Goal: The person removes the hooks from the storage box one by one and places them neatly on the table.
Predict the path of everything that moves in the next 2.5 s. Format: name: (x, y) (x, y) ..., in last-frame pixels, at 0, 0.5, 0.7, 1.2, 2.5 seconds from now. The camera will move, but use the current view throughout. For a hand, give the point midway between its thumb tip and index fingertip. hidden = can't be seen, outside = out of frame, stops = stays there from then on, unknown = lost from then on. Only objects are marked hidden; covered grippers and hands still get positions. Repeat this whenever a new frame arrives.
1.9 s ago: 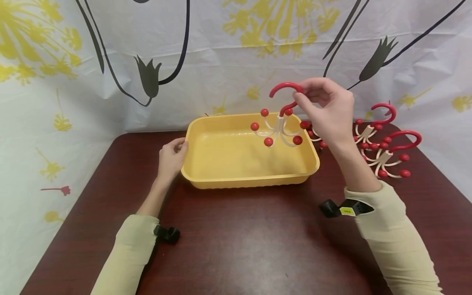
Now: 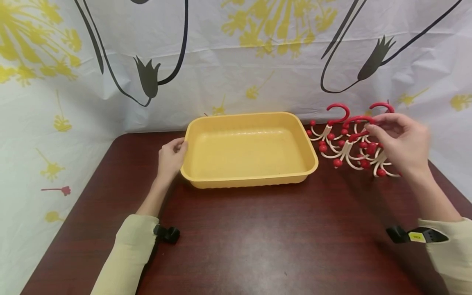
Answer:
red and cream multi-prong hook: (348, 146) (344, 153) (342, 154) stops
right hand: (375, 125) (368, 134) (367, 135) (369, 141) (372, 133)

